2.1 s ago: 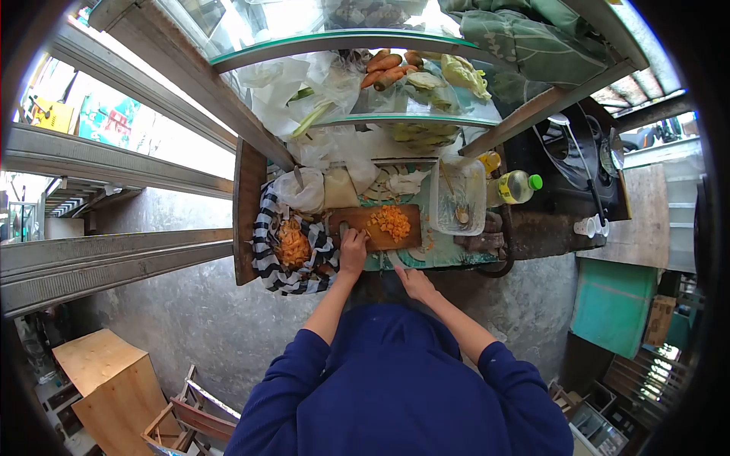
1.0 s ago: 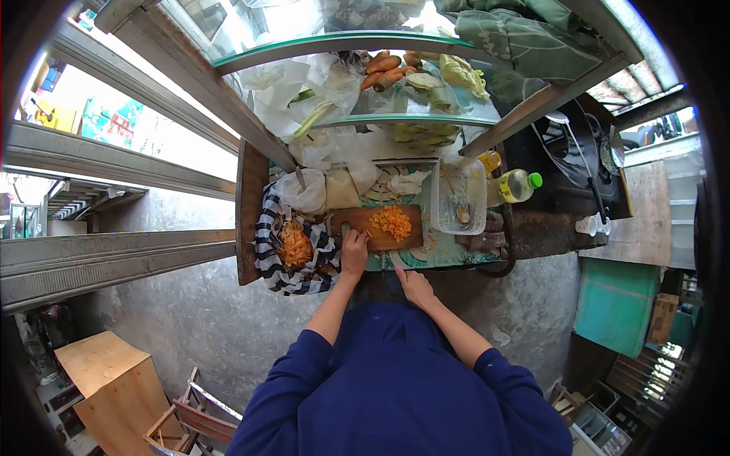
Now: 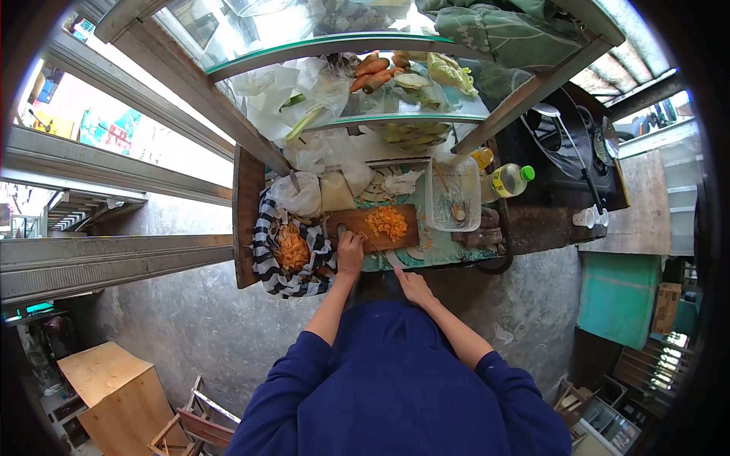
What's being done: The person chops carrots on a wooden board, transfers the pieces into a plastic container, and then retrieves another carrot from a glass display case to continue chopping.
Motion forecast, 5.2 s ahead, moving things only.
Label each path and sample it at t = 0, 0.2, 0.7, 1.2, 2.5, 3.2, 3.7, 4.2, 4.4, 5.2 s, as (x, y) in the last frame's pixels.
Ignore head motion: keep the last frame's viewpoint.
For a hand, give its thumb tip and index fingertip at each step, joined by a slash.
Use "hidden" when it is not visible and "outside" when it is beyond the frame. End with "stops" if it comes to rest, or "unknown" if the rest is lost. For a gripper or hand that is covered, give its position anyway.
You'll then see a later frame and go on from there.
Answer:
kitchen knife: (391, 258) (391, 258) (390, 255) (389, 255) (387, 255) (391, 257) (390, 257) (391, 255) (402, 257) (430, 249)
left hand: (363, 240)/(362, 237) (362, 240)/(361, 236) (363, 239)/(361, 235) (363, 239)/(361, 236) (363, 240)/(361, 237) (362, 239)/(361, 237) (362, 238)/(361, 238) (364, 240)/(362, 238) (370, 236)/(367, 233) (363, 221)/(361, 213)
right hand: (396, 267)/(400, 282) (396, 266)/(402, 282) (392, 262)/(402, 277) (399, 266)/(402, 288) (398, 267)/(404, 287) (397, 268)/(407, 282) (393, 263)/(404, 279) (403, 269)/(408, 287) (413, 266)/(419, 276) (439, 266)/(439, 272)

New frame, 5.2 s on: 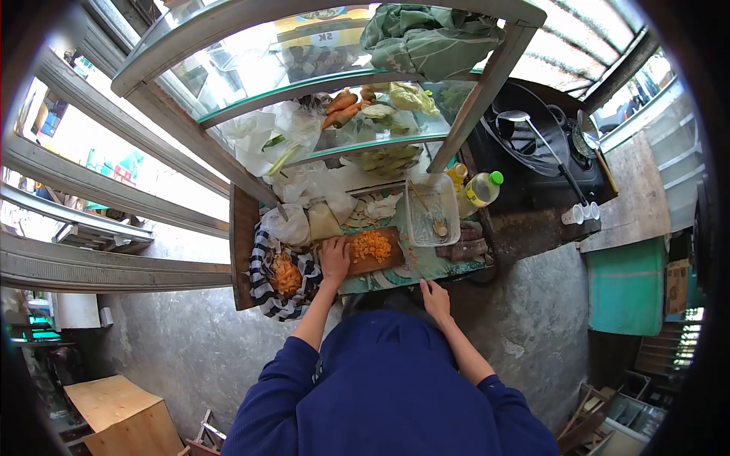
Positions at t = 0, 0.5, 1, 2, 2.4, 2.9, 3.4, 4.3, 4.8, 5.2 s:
kitchen knife: (414, 266) (400, 254) (399, 253) (397, 274) (367, 277) (408, 242) (432, 226) (437, 253) (441, 250) (448, 275)
wooden cutting board: (360, 253) (360, 253) (360, 252) (359, 261) (348, 251) (395, 235) (392, 237) (392, 235) (372, 242) (351, 257)
pile of chopped carrot: (371, 246) (380, 248) (370, 249) (370, 253) (359, 238) (413, 221) (439, 225) stops
left hand: (347, 245)/(345, 238) (372, 245)/(369, 235) (349, 247)/(346, 240) (328, 264)/(320, 255) (320, 268)/(313, 255) (372, 239)/(365, 230) (375, 239)/(366, 227) (377, 237)/(364, 224) (343, 243)/(336, 233) (321, 258)/(314, 246)
right hand: (423, 280)/(426, 287) (412, 265)/(417, 271) (411, 262)/(416, 268) (408, 284)/(408, 294) (392, 293)/(392, 296) (424, 263)/(421, 269) (441, 253)/(434, 266) (441, 268)/(435, 282) (450, 264)/(438, 277) (457, 288)/(447, 302)

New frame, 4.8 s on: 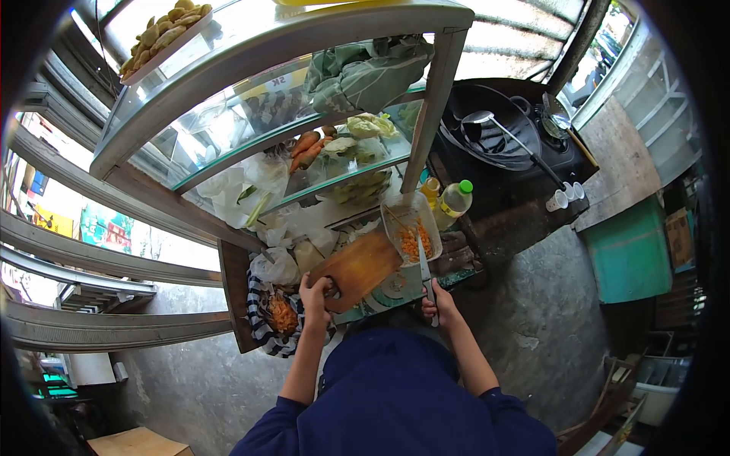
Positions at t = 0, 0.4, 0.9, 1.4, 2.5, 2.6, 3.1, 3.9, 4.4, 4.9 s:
kitchen knife: (424, 267) (435, 290) (432, 286) (430, 283) (438, 250) (435, 250) (404, 286) (397, 287) (406, 259) (361, 237)
wooden cutting board: (355, 271) (340, 288) (355, 285) stops
large whole carrot: (305, 144) (305, 144) (305, 144) (305, 144) (291, 152) (290, 155) (327, 179) (319, 157) (319, 210) (354, 265)
left hand: (326, 278)/(318, 270) (310, 294)/(303, 284) (327, 286)/(312, 276) (336, 236)/(334, 228) (281, 158)/(281, 157) (276, 164)/(282, 164) (299, 184)/(316, 189) (304, 161)/(299, 151) (315, 185)/(317, 179) (350, 250)/(347, 246)
right hand: (436, 279)/(425, 293) (446, 301)/(438, 316) (437, 287)/(430, 300) (435, 286)/(429, 299) (450, 256)/(447, 269) (444, 255)/(442, 268) (416, 292)/(412, 305) (413, 301)/(410, 312) (409, 269)/(407, 277) (357, 270)/(357, 265)

